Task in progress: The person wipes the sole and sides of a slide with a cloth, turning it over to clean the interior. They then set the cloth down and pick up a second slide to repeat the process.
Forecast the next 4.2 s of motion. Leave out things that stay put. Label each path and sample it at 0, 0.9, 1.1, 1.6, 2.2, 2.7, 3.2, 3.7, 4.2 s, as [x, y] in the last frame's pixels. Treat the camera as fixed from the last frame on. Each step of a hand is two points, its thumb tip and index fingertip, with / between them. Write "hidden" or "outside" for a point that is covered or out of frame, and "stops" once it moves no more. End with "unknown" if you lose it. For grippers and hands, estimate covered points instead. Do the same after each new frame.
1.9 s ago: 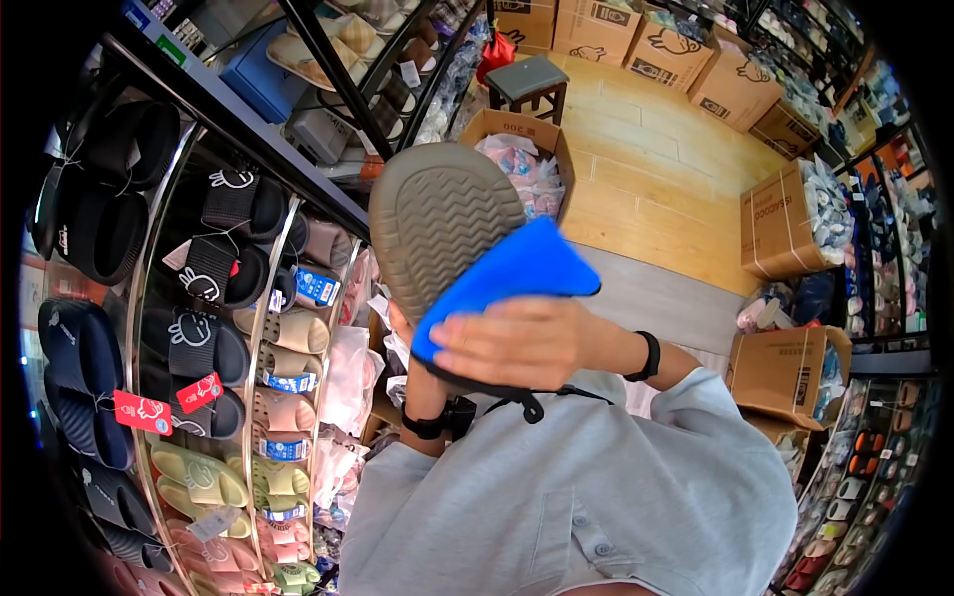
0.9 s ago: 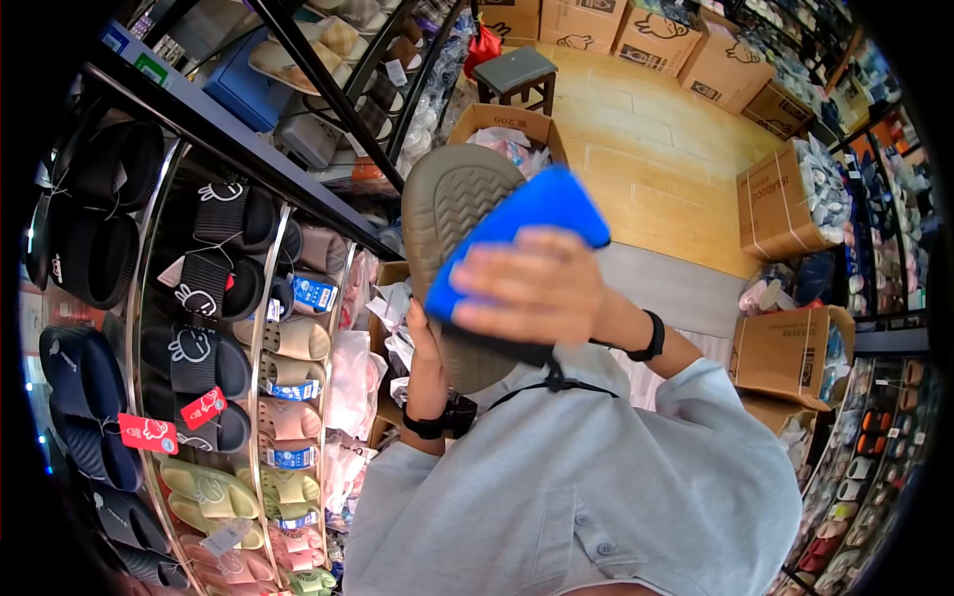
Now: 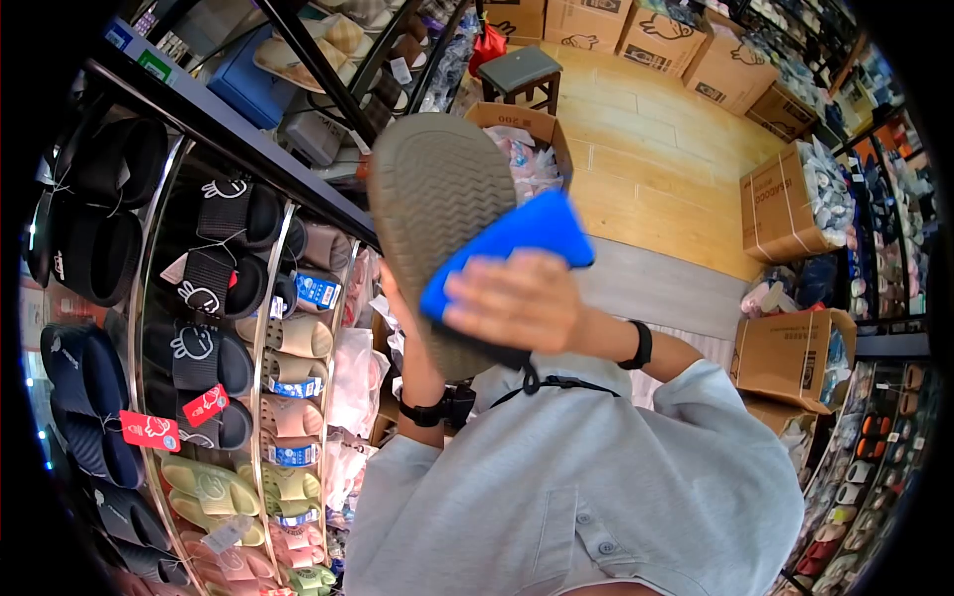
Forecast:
blue cleaning cloth with black trim: [504, 273] [533, 295] [521, 298] [533, 293] [538, 251] [530, 208] [484, 224] [474, 224] [491, 205]
olive-brown slide sandal: [447, 238] [423, 232] [450, 247] [439, 262] [447, 278] [475, 282] [476, 281] [483, 289] [477, 254]
olive-brown slide sandal: hidden [490, 220] [529, 228] [529, 243] [526, 185] [471, 155] [409, 198] [391, 235] [380, 230]
left hand: [366, 263]/[409, 225] [365, 219]/[447, 192] [389, 234]/[440, 214] [390, 249]/[465, 239] [382, 265]/[456, 245] [436, 299]/[447, 242] [363, 262]/[395, 242] [347, 298]/[379, 276] [355, 318]/[375, 283]
right hand: [493, 315]/[458, 300] [542, 314]/[502, 289] [530, 305]/[498, 281] [525, 292]/[520, 269] [532, 238]/[532, 215] [520, 188]/[522, 168] [476, 218]/[468, 192] [462, 219]/[450, 197] [483, 203]/[465, 179]

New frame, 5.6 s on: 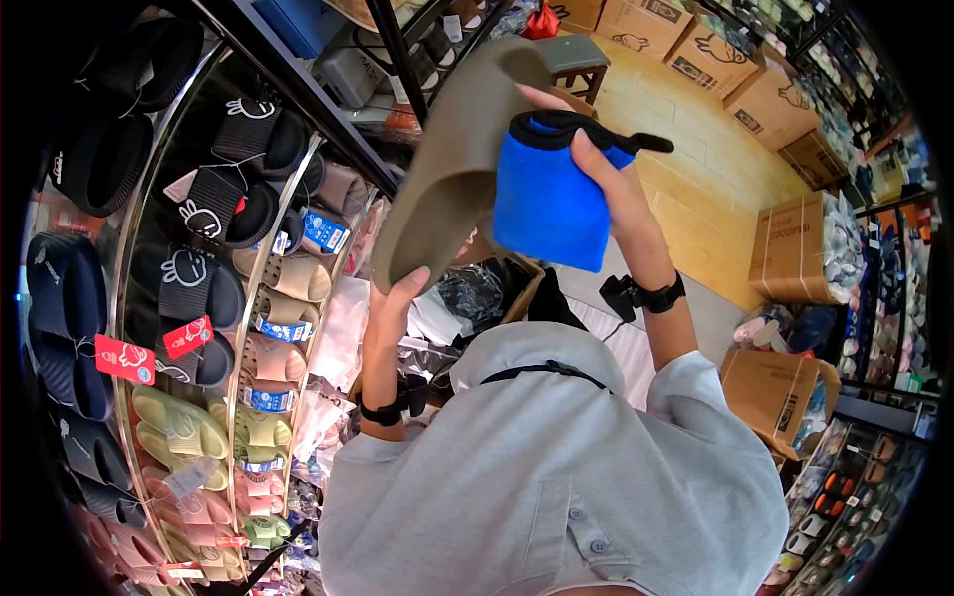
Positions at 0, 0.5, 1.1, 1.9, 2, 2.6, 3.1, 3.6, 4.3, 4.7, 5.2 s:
blue cleaning cloth with black trim: [556, 189] [568, 190] [592, 207] [619, 248] [615, 249] [586, 229] [583, 228] [614, 130] [603, 148] [599, 149] [577, 163]
olive-brown slide sandal: [455, 164] [471, 180] [501, 182] [523, 217] [522, 216] [515, 200] [507, 192] [501, 197] [502, 211] [506, 214] [481, 216]
left hand: [419, 266]/[425, 220] [393, 283]/[408, 241] [366, 222]/[448, 231] [389, 285]/[428, 232] [391, 288]/[429, 234] [458, 277]/[466, 215] [477, 298]/[454, 225] [473, 279]/[416, 214] [483, 270]/[436, 201] [478, 276]/[433, 212] [454, 277]/[404, 216]
right hand: [567, 133]/[532, 104] [579, 125]/[556, 118] [628, 152]/[584, 135] [636, 196]/[625, 206] [628, 196]/[626, 207] [609, 179]/[576, 170] [602, 197]/[567, 186] [593, 128]/[611, 88] [565, 165]/[556, 118] [577, 169]/[559, 121] [563, 191]/[534, 153]

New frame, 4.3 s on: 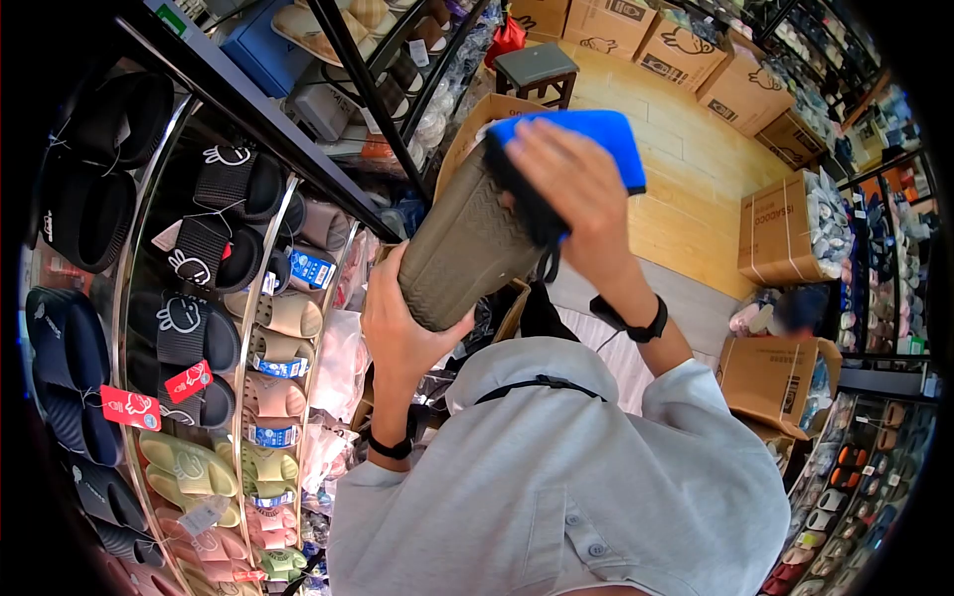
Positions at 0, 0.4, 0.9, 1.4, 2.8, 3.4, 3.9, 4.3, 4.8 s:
blue cleaning cloth with black trim: [563, 168] [560, 169] [540, 185] [510, 230] [545, 226] [535, 224] [491, 196] [470, 260] [458, 282]
olive-brown slide sandal: [474, 238] [479, 241] [455, 245] [402, 228] [451, 246] [440, 249] [422, 227] [413, 230] [406, 239]
left hand: [462, 297]/[409, 237] [458, 303]/[408, 246] [435, 306]/[381, 253] [401, 304]/[333, 262] [389, 260]/[425, 247] [375, 241]/[429, 215] [357, 253]/[406, 207] [351, 240]/[390, 198] [355, 248]/[393, 214]
right hand: [529, 189]/[513, 145] [541, 191]/[517, 147] [530, 213]/[497, 181] [505, 266]/[473, 250] [549, 158]/[521, 160] [524, 209]/[526, 156] [482, 237]/[459, 200] [465, 294]/[433, 282] [463, 318]/[428, 311]

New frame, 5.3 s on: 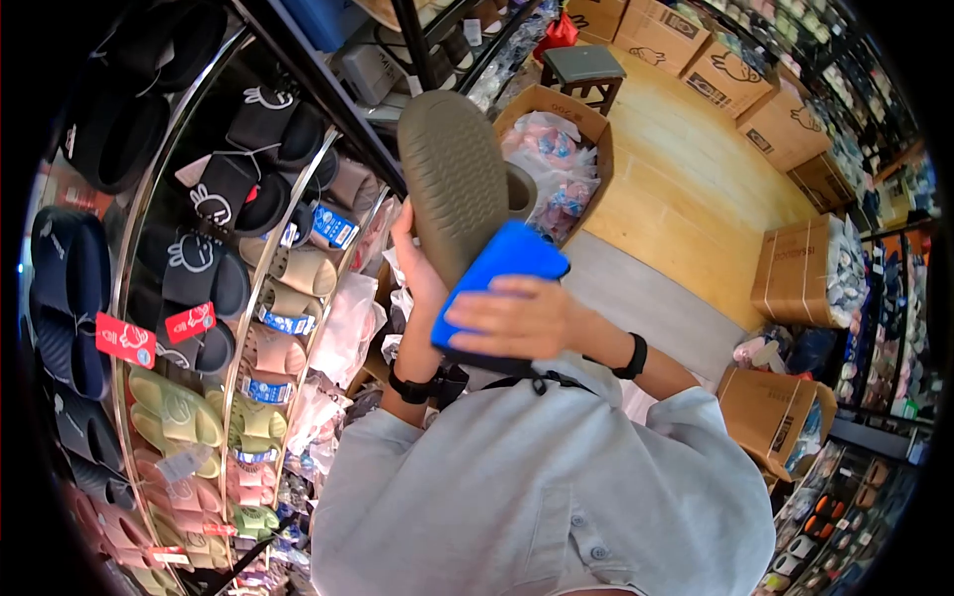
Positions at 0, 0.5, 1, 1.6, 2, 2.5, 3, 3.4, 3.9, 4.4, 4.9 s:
blue cleaning cloth with black trim: [498, 295] [496, 306] [497, 301] [563, 295] [558, 265] [568, 254] [545, 221] [583, 173] [513, 202] [518, 261] [546, 247]
olive-brown slide sandal: [517, 191] hidden hidden hidden hidden hidden hidden [506, 278] [504, 243] [501, 206] hidden
olive-brown slide sandal: [459, 209] [434, 215] [416, 226] [414, 216] [489, 235] [496, 243] [487, 247] [465, 253] [468, 258] [437, 243] [470, 240]
left hand: [396, 203]/[436, 180] [383, 209]/[438, 177] [357, 215]/[422, 169] [350, 213]/[431, 170] [419, 218]/[463, 198] [451, 217]/[486, 220] [459, 213]/[482, 213] [431, 219]/[462, 214] [438, 216]/[470, 211] [458, 259]/[475, 238] [454, 259]/[463, 229]
right hand: [491, 329]/[460, 322] [490, 340]/[455, 335] [495, 334]/[460, 330] [568, 252]/[541, 244] [581, 211]/[543, 183] [583, 201]/[549, 183] [565, 166]/[530, 179] [615, 152]/[597, 133] [500, 242]/[478, 202] [519, 306]/[488, 268] [553, 191]/[529, 187]

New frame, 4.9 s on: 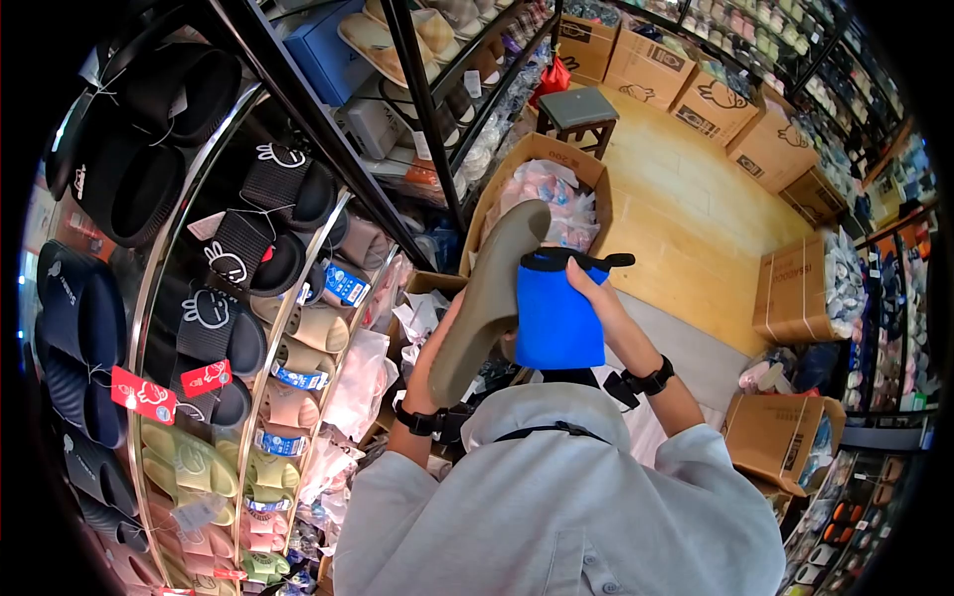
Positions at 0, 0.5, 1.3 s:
olive-brown slide sandal: [486, 302] [504, 289] [507, 268]
left hand: [470, 320]/[476, 289] [507, 326]/[512, 290] [502, 314]/[504, 292]
right hand: [567, 255]/[541, 250] [567, 259]/[549, 250] [534, 352]/[507, 335]

